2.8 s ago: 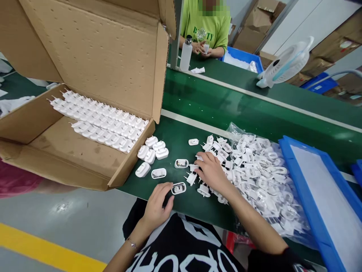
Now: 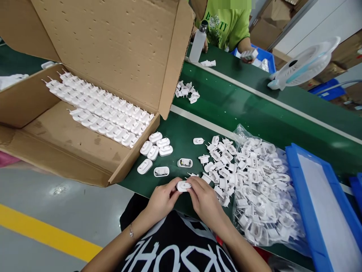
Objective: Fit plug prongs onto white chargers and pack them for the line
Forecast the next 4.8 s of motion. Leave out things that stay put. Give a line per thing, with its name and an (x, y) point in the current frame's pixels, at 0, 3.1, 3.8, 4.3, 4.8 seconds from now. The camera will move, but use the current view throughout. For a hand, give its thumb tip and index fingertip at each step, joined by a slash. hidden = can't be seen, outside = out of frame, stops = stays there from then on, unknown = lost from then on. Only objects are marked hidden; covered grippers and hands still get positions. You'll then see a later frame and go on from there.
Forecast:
white charger body: (183, 187) (170, 176) stops
white charger body: hidden (216, 114) (226, 121) (236, 121) (183, 197)
right hand: (191, 187)/(182, 183) (211, 103)/(213, 98) (227, 130)/(221, 125) (232, 130)/(230, 120) (221, 127)/(224, 121)

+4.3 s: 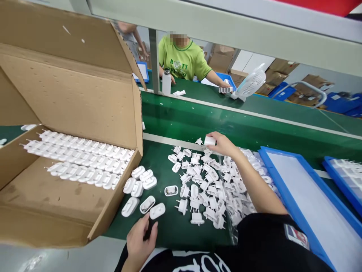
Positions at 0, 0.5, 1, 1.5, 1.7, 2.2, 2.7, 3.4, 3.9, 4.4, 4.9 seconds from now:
white charger body: (210, 141) (171, 234) (176, 232) (180, 232) (182, 231) (180, 239) (182, 239) (48, 234) (47, 171) hidden hidden
white charger body: hidden (149, 138) (149, 138) (149, 138) (149, 138) (149, 138) (149, 138) (149, 138) (198, 140) (193, 166) (170, 243)
white plug prong cap: hidden hidden (208, 143) (203, 229) (201, 232) (183, 236) (182, 239) hidden hidden hidden hidden
left hand: (152, 225)/(153, 217) (166, 238)/(174, 218) (173, 238)/(176, 226) (176, 244)/(176, 216) (176, 241)/(181, 213) (181, 243)/(185, 235) (181, 248)/(184, 233) (45, 240)/(33, 227) (56, 168)/(56, 172) (108, 262)/(119, 236) (169, 243)/(176, 226)
right hand: (208, 149)/(204, 140) (195, 151)/(198, 145) (205, 143)/(205, 143) (203, 232)/(204, 225) (203, 233)/(203, 233) (186, 241)/(181, 238) (184, 242)/(180, 240) (195, 184)/(192, 170) (205, 146)/(197, 134) (197, 170)/(194, 162) (183, 223)/(184, 213)

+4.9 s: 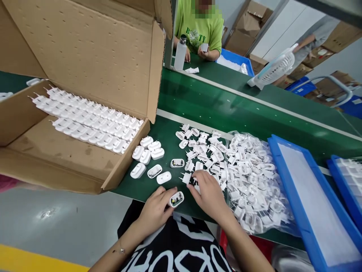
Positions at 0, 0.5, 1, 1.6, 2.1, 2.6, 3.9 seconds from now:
white charger body: (176, 199) (171, 200) (166, 202) (159, 221) (36, 127) hidden hidden
white plug prong cap: (187, 179) (187, 184) (173, 198) (169, 208) hidden hidden hidden
bunch of white chargers: (153, 152) (153, 152) (153, 152) (153, 152) (153, 152) (153, 152) (151, 169)
left hand: (171, 204)/(179, 191) (171, 200)/(173, 192) (172, 202)/(174, 193) (167, 215)/(170, 205) (37, 123)/(21, 130) unknown
right hand: (186, 189)/(188, 182) (186, 186)/(185, 183) (173, 200)/(170, 195) (176, 208)/(172, 198) (182, 198)/(176, 196) (180, 168)/(175, 155) (160, 180)/(147, 160)

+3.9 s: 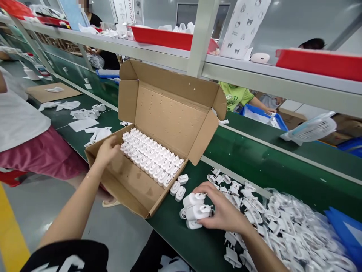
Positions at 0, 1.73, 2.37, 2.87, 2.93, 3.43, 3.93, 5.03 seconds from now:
white charger body: hidden (203, 147) (205, 187) (211, 199) stops
bunch of white chargers: (178, 190) (178, 190) (178, 190) (182, 192) (184, 192) (140, 191) (115, 150) hidden
white assembled charger: (183, 179) (183, 179) (183, 179) (185, 180) (185, 181) (202, 188) (171, 194) hidden
left hand: (126, 146)/(122, 143) (123, 132)/(120, 134) (168, 216)/(169, 203) (185, 200)/(177, 185) (187, 199)/(178, 185) (145, 202)/(132, 181) (119, 153)/(111, 148) unknown
right hand: (202, 221)/(195, 198) (209, 155)/(209, 151) (205, 188)/(206, 184) (188, 183)/(181, 177) (188, 184)/(181, 179) (210, 190)/(202, 184) (180, 197)/(169, 193) (205, 168)/(201, 169)

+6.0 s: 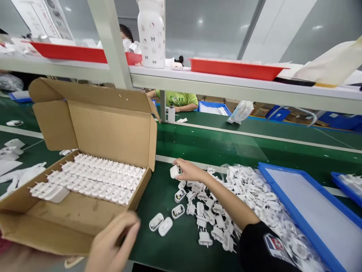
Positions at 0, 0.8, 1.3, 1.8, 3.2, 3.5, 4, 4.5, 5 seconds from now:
white charger body: (165, 226) (165, 226) (165, 226) (165, 226) (165, 226) (171, 236) (72, 198) hidden hidden
white charger body: (175, 172) (169, 184) (168, 184) (168, 182) hidden hidden hidden hidden hidden
white charger body: hidden hidden hidden hidden hidden hidden (161, 152) (164, 151) (161, 193)
white plug prong cap: hidden (181, 174) (169, 182) (168, 182) hidden hidden hidden hidden hidden
left hand: (137, 222)/(141, 219) (168, 190)/(168, 177) (168, 190)/(168, 188) (170, 187)/(169, 185) (167, 244)/(163, 229) (167, 248)/(171, 242) (75, 198)/(59, 206) outside/(103, 264) (154, 230)/(153, 215)
right hand: (176, 178)/(171, 166) (183, 176)/(180, 176) (170, 182)/(167, 183) (170, 184)/(169, 184) (182, 227)/(177, 213) (183, 216)/(180, 207) (194, 172)/(192, 170) (166, 156)/(165, 148) (164, 194)/(164, 188)

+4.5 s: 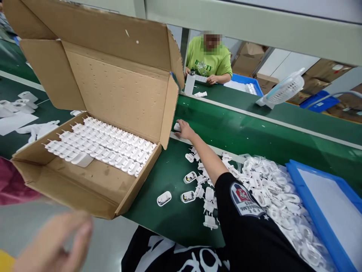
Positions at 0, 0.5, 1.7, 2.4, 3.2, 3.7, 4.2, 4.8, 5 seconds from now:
white charger body: (177, 127) (171, 172) (172, 172) (171, 173) (173, 171) (171, 167) stops
white charger body: hidden hidden hidden hidden hidden (180, 128) (180, 128) (185, 204) (177, 224)
white plug prong cap: hidden hidden (174, 161) (174, 170) (174, 171) hidden hidden hidden hidden
left hand: (103, 239)/(110, 232) (160, 204)/(160, 191) (173, 176)/(173, 169) (173, 176)/(173, 172) (172, 173)/(173, 172) (169, 171)/(168, 165) (145, 203)/(151, 191) (161, 206)/(159, 192) (163, 229)/(163, 213)
right hand: (178, 133)/(177, 124) (172, 172)/(173, 166) (176, 163)/(177, 160) (175, 171)/(173, 171) (177, 171)/(176, 171) (208, 149)/(207, 144) (184, 136)/(188, 131) (179, 208)/(187, 202) (176, 236)/(180, 226)

